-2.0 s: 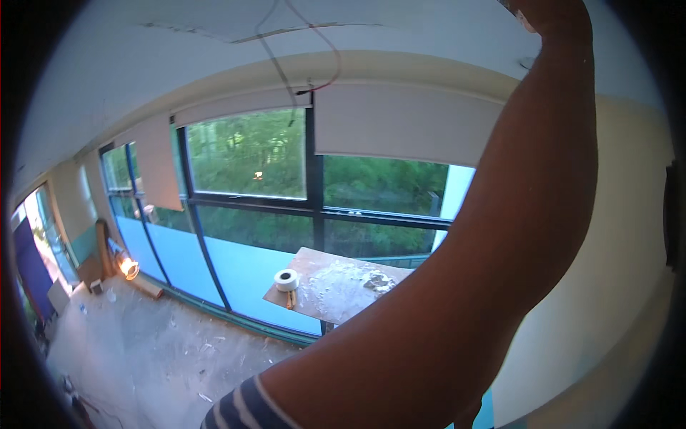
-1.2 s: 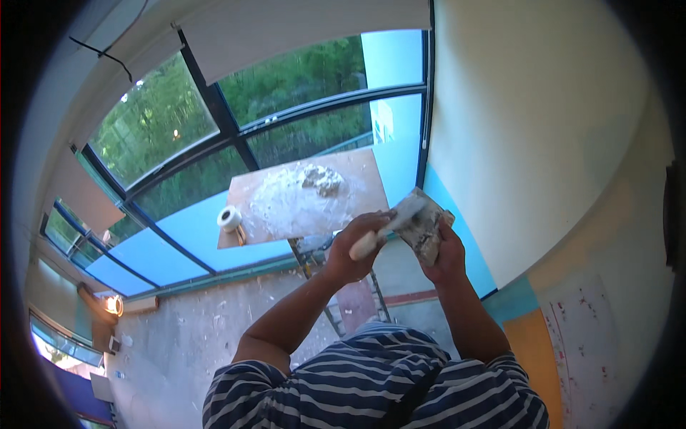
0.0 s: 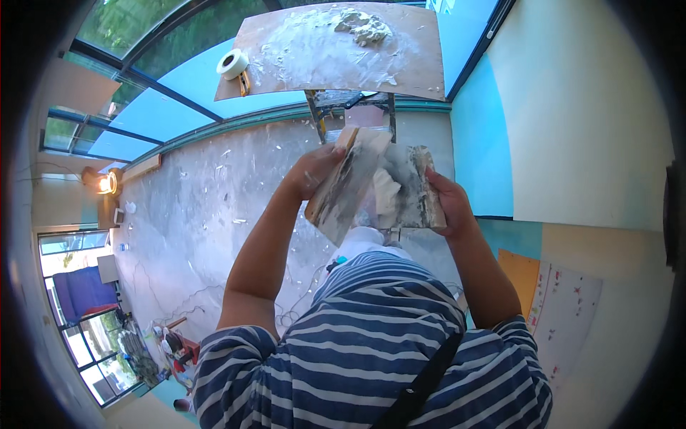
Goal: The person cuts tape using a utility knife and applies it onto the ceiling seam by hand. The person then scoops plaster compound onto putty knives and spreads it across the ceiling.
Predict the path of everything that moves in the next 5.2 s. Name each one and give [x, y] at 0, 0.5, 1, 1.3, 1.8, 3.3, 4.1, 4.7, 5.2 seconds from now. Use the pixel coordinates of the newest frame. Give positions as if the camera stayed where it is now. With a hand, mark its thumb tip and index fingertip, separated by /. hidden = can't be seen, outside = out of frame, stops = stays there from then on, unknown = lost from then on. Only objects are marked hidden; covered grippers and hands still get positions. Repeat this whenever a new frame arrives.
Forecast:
wide putty knife with pale wooden grip: [347, 184] [286, 223] [277, 240] [273, 246] [262, 248] hidden hidden hidden [35, 175]
dark plaster-stained putty knife: [407, 188] [424, 110] [402, 87] [396, 80] [391, 75] [317, 11] outside outside [217, 43]
left hand: [340, 148]/[351, 154] [277, 204]/[273, 209] [267, 227]/[266, 229] [268, 238]/[266, 237] [255, 240]/[256, 241] unknown
right hand: [432, 166]/[407, 168] [447, 95]/[427, 95] [420, 72]/[403, 74] [414, 65]/[396, 68] [408, 59]/[392, 61] [334, 19]/[335, 15] outside outside [226, 26]/[212, 40]

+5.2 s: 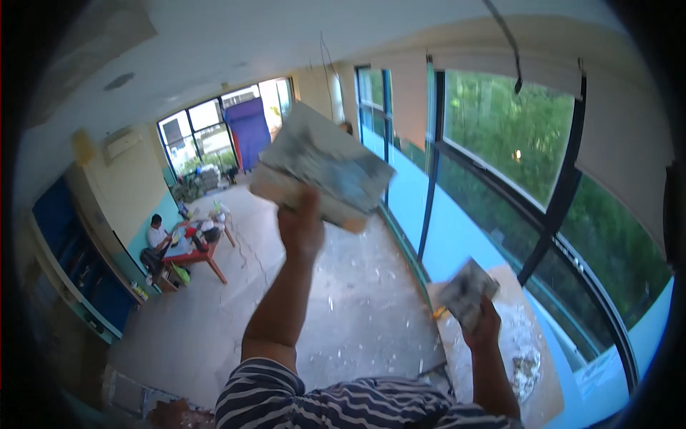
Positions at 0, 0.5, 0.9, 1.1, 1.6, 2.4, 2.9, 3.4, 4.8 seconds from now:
wide putty knife with pale wooden grip: [322, 168] [367, 291] [358, 306] [365, 300] [270, 25] outside outside hidden [375, 319]
dark plaster-stained putty knife: [468, 293] [405, 288] [430, 262] [397, 294] [495, 321] [589, 384] [582, 369] [549, 349] [454, 313]
left hand: [313, 191]/[302, 182] [357, 306]/[361, 290] [338, 296]/[349, 298] [355, 284]/[369, 286] [286, 35]/[272, 26] outside outside unknown
right hand: [484, 294]/[471, 284] [420, 282]/[412, 275] [423, 286]/[431, 275] [405, 306]/[407, 297] [491, 337]/[499, 330] [578, 402]/[591, 402] [583, 365]/[593, 364] [554, 361]/[561, 340] [466, 320]/[458, 320]

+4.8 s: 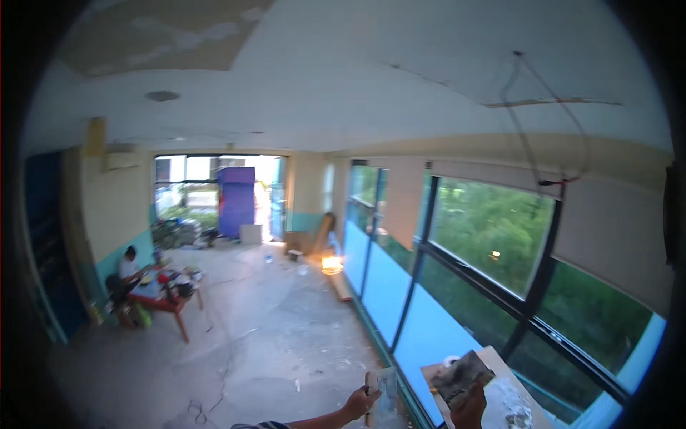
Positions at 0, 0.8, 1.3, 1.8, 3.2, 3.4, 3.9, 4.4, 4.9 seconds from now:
wide putty knife with pale wooden grip: [382, 395] [329, 406] [349, 407] [451, 419] [474, 413] stops
dark plaster-stained putty knife: [462, 379] [385, 370] [428, 389] outside hidden hidden outside stops
left hand: [379, 394]/[377, 392] [311, 399]/[320, 399] [334, 397]/[345, 397] [433, 423]/[446, 417] [448, 394]/[449, 385] [428, 412]/[430, 403] [428, 415]/[429, 409] [426, 428]/[428, 422] [455, 418]/[457, 408]
right hand: [473, 383]/[466, 384] [401, 375]/[395, 366] [450, 389]/[442, 386] outside [493, 421]/[495, 419] [485, 410]/[487, 411] outside outside outside

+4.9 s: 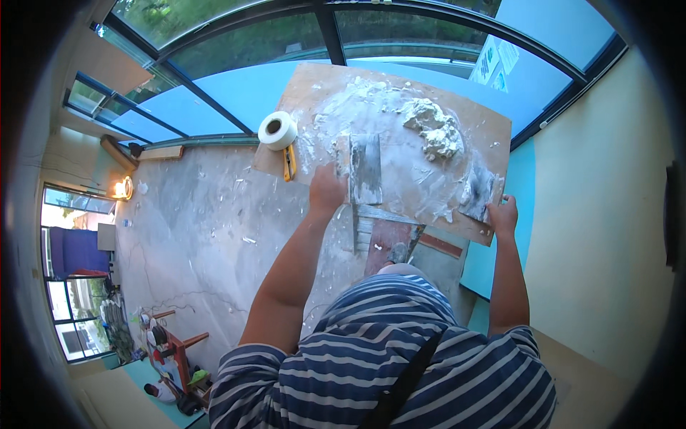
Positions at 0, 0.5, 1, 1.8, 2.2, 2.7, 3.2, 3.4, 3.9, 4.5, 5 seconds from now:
wide putty knife with pale wooden grip: [360, 168] [358, 164] [381, 139] [401, 134] [439, 88] [436, 86] [438, 62] [424, 76] hidden hidden hidden
dark plaster-stained putty knife: [481, 193] [479, 194] [474, 189] [472, 180] [463, 142] [478, 129] [472, 129] [470, 124] [507, 134] [529, 159] [527, 163]
left hand: [347, 178]/[336, 166] [346, 166]/[336, 161] [368, 137]/[360, 140] [388, 133]/[380, 139] [410, 121]/[412, 110] [398, 115]/[417, 105] [412, 90]/[422, 80] [407, 104]/[413, 93] outside unknown
right hand: [490, 204]/[505, 198] [489, 198]/[490, 196] [487, 190]/[485, 192] [484, 181]/[483, 185] [483, 143]/[473, 139] [503, 132]/[488, 123] [491, 121]/[475, 119] [479, 136]/[481, 123] [520, 139]/[513, 130] [543, 169]/[534, 157] [545, 171]/[533, 157]

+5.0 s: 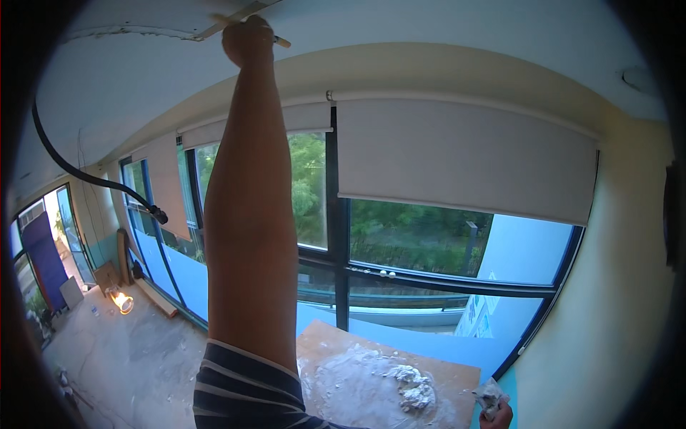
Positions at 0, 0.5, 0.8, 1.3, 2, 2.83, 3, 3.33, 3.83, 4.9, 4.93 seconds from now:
wide putty knife with pale wooden grip: [252, 26] [371, 99] [444, 332] [433, 355] [314, 28] outside outside [403, 45] [425, 373] [390, 375] [391, 374]
dark plaster-stained putty knife: [491, 398] [483, 376] [472, 373] [467, 376] [490, 390] [503, 420] [503, 415] [504, 393] [456, 383] [456, 336] [456, 334]
left hand: [262, 18]/[254, 26] [375, 103]/[378, 97] [426, 338]/[440, 329] [414, 361]/[427, 358] [276, 17]/[283, 13] [300, 9]/[293, 15] outside [401, 35]/[385, 38] [410, 385]/[418, 367] [366, 364]/[382, 364] [369, 364]/[387, 364]
right hand: [507, 398]/[496, 392] [500, 374]/[490, 371] [490, 368]/[477, 365] [485, 373]/[477, 368] [505, 393]/[498, 388] [516, 422]/[508, 418] [517, 418]/[509, 414] [518, 397]/[511, 387] [468, 376]/[457, 370] [464, 347]/[462, 336] [463, 347]/[463, 336]

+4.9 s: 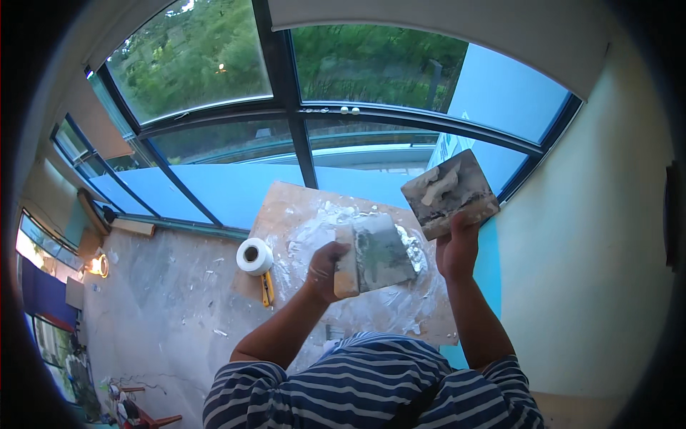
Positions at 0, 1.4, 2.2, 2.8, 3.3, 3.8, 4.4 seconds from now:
dark plaster-stained putty knife: [450, 194] [522, 244] [549, 275] [558, 291] [552, 260] [554, 272] [549, 274]
right hand: [461, 214]/[458, 197] [522, 259]/[530, 253] [550, 270]/[556, 266] [559, 283]/[563, 278] [553, 271]/[558, 269] [554, 280]/[559, 278] [549, 283]/[553, 278]

